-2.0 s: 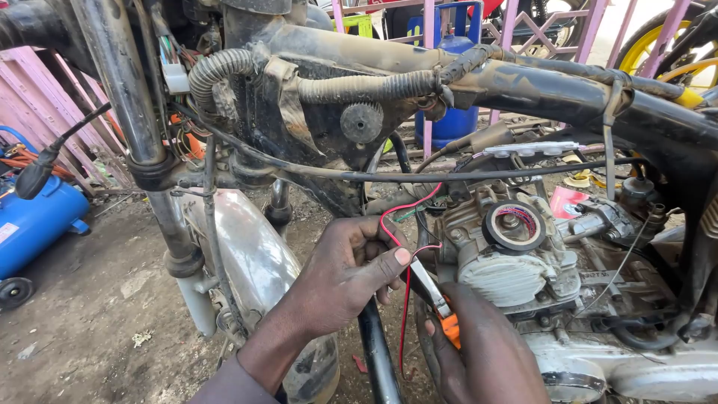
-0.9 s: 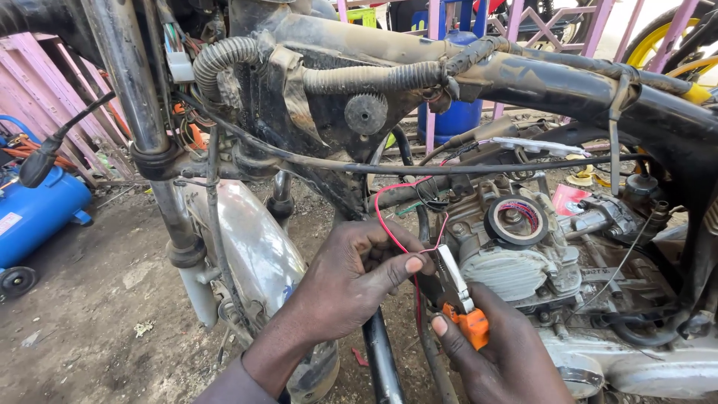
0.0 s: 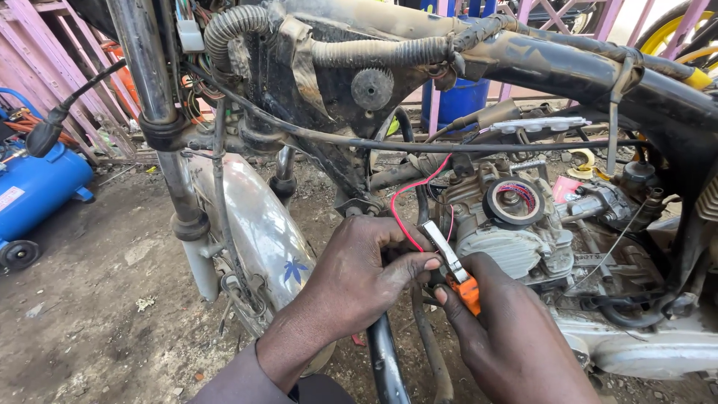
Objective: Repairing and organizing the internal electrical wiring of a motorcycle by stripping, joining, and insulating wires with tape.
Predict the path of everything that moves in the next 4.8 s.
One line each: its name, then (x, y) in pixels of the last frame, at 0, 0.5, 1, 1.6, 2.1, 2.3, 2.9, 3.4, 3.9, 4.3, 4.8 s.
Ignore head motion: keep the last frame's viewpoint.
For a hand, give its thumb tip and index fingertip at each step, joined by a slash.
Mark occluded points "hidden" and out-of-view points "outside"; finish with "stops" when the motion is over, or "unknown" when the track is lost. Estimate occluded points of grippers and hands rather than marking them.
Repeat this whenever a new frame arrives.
orange-handled pliers: (459, 275) (456, 270) (459, 276) (470, 279) (493, 264) (498, 253) (443, 218) (426, 258) (414, 226) (422, 229) (416, 232)
red and black wire: (413, 241) (414, 239) (413, 238) (409, 229) (412, 233) (402, 241) (377, 219) (366, 188) (365, 192) (379, 194) (366, 192)
left hand: (436, 263)/(436, 264) (431, 260)/(422, 274) (432, 260)/(417, 284) (430, 244)/(428, 241) (429, 258)/(438, 252) (420, 269)/(436, 264) (406, 234)/(397, 234) (380, 203)/(381, 194) (374, 203)/(383, 200) (387, 210)/(395, 196) (369, 200)/(376, 194)
right hand: (441, 296)/(450, 286) (437, 292)/(440, 285) (430, 297)/(439, 307) (444, 300)/(425, 275) (457, 274)/(454, 254) (444, 260)/(454, 251) (411, 228)/(416, 218) (402, 227)/(395, 241) (388, 208)/(391, 208) (392, 208)/(393, 213) (397, 208)/(389, 218)

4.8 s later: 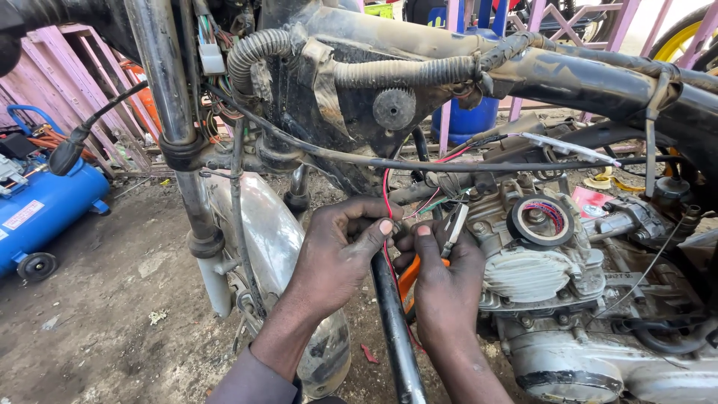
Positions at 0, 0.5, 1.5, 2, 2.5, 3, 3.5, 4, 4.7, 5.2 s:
orange-handled pliers: (442, 252) (451, 278) (443, 261) (447, 269) (472, 317) (616, 285) (572, 280) (591, 269) (685, 232) (549, 176)
red and black wire: (389, 211) (384, 208) (388, 210) (388, 211) (394, 211) (426, 232) (449, 273) (451, 274) (401, 199) (403, 200)
left hand: (393, 220)/(400, 213) (390, 216)/(396, 212) (391, 219)/(399, 215) (391, 219)/(398, 215) (400, 222)/(410, 221) (439, 253)/(445, 251) (478, 313)/(472, 325) (476, 320)/(477, 316) (394, 214)/(425, 220) (396, 213)/(426, 218)
right hand: (422, 227)/(413, 237) (440, 244)/(420, 278) (414, 243)/(416, 239) (419, 249)/(419, 254) (432, 306)/(439, 258) (578, 298)/(547, 202) (491, 266)/(482, 270) (508, 260)/(501, 256) (650, 195)/(612, 173) (587, 162)/(539, 122)

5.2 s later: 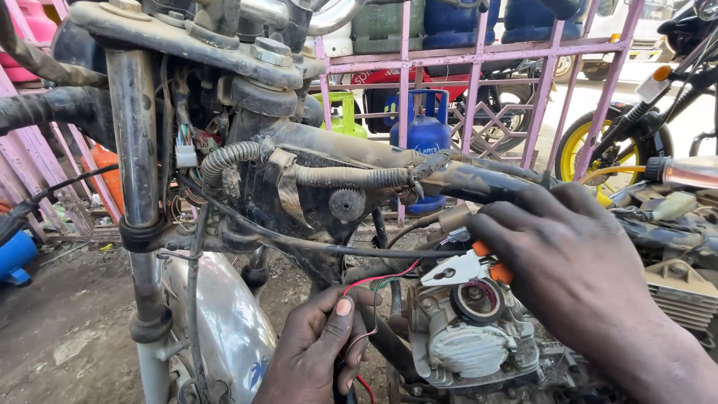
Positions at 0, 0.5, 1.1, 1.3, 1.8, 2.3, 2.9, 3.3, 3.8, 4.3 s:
orange-handled pliers: (477, 265) (482, 243) (487, 245) (487, 246) (486, 243) (489, 242) stops
red and black wire: (357, 285) (339, 271) (326, 283) (338, 299) (335, 305) (338, 300) (364, 290) (368, 287) stops
left hand: (350, 298)/(378, 300) (326, 277)/(334, 270) (320, 294)/(319, 283) (329, 311)/(333, 299) (325, 325)/(340, 300) (326, 315)/(331, 305) (356, 313)/(359, 305) (360, 304)/(365, 290) (354, 307)/(362, 299) (355, 308)/(364, 303)
right hand: (504, 253)/(464, 220) (498, 227)/(488, 200) (508, 249)/(499, 232) (504, 233)/(500, 233) (496, 236)/(501, 238) (500, 234)/(506, 238) (507, 238)/(508, 234) (507, 239)/(509, 239) (508, 238)/(510, 240) (494, 232)/(511, 241)

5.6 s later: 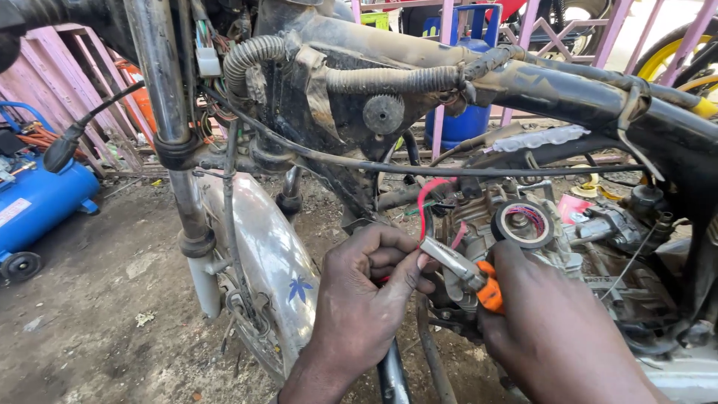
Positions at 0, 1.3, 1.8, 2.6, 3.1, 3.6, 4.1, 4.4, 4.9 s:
orange-handled pliers: (471, 276) (458, 268) (465, 267) (457, 272) (456, 269) (453, 266) (464, 268) (482, 273) (484, 304)
red and black wire: (423, 230) (429, 231) (434, 243) (428, 233) (433, 231) (434, 227) (428, 209) (432, 214) (430, 226)
left hand: (429, 255)/(424, 254) (430, 261)/(436, 272) (416, 271)/(421, 270) (428, 266)/(432, 271) (432, 272)/(435, 284) (429, 259)/(423, 276) (435, 257)/(439, 270) (433, 254)/(437, 262) (432, 266)/(468, 250)
right hand: (498, 312)/(505, 296) (451, 293)/(481, 297) (454, 290)/(488, 304) (446, 293)/(482, 294) (447, 293)/(481, 294) (431, 282)/(447, 298) (431, 289)/(472, 314) (449, 293)/(468, 318) (451, 332)/(469, 337)

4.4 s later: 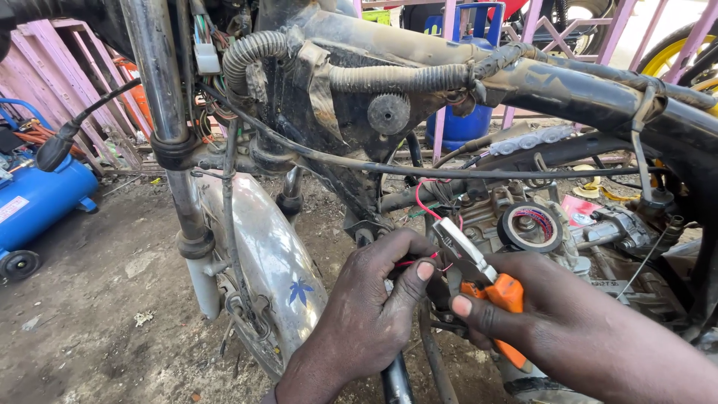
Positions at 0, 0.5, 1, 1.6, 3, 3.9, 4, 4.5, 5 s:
orange-handled pliers: (482, 278) (484, 309) (491, 298) (471, 288) (462, 297) (463, 300) (466, 297) (508, 293) (486, 282)
red and black wire: (431, 218) (429, 231) (424, 241) (421, 234) (429, 242) (432, 241) (432, 243) (426, 248) (429, 250)
left hand: (432, 260)/(436, 267) (431, 272)/(468, 256) (450, 271)/(452, 271) (448, 275)/(452, 277) (438, 275)/(437, 286) (441, 273)/(430, 296) (440, 274)/(433, 294) (425, 254)/(426, 272) (429, 256)/(432, 270)
right hand: (448, 299)/(468, 325) (450, 339)/(469, 343) (456, 315)/(451, 319) (442, 297)/(463, 307) (430, 319)/(441, 338) (425, 316)/(441, 332) (430, 309)/(438, 333) (455, 306)/(466, 311) (439, 288)/(439, 293)

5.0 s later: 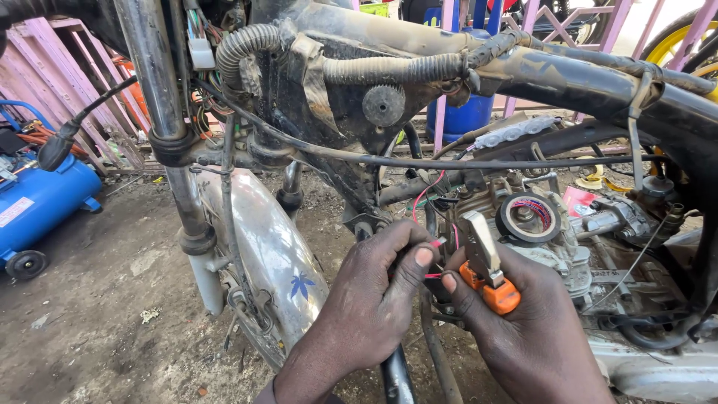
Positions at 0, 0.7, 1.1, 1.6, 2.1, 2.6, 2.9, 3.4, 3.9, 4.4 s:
orange-handled pliers: (489, 273) (489, 268) (468, 278) (461, 273) (476, 276) (463, 277) (466, 279) (467, 276) (465, 274) (459, 273)
red and black wire: (432, 241) (427, 245) (413, 231) (415, 232) (419, 233) (423, 244) (422, 248) (428, 254) (428, 254) (418, 248)
left hand: (432, 246)/(435, 261) (427, 253)/(432, 261) (416, 235)/(422, 243) (421, 240)/(419, 243) (425, 245)/(423, 238) (438, 258)/(435, 250) (442, 266)/(435, 263) (443, 267)/(444, 262) (437, 263)/(441, 267) (428, 258)/(413, 276)
right hand: (442, 279)/(442, 284) (437, 270)/(436, 274) (431, 284)/(435, 290) (430, 282)/(429, 290) (439, 291)/(473, 300) (431, 289)/(464, 307) (432, 297)/(461, 307) (433, 292)/(460, 307) (436, 290)/(459, 294) (430, 293)/(455, 314)

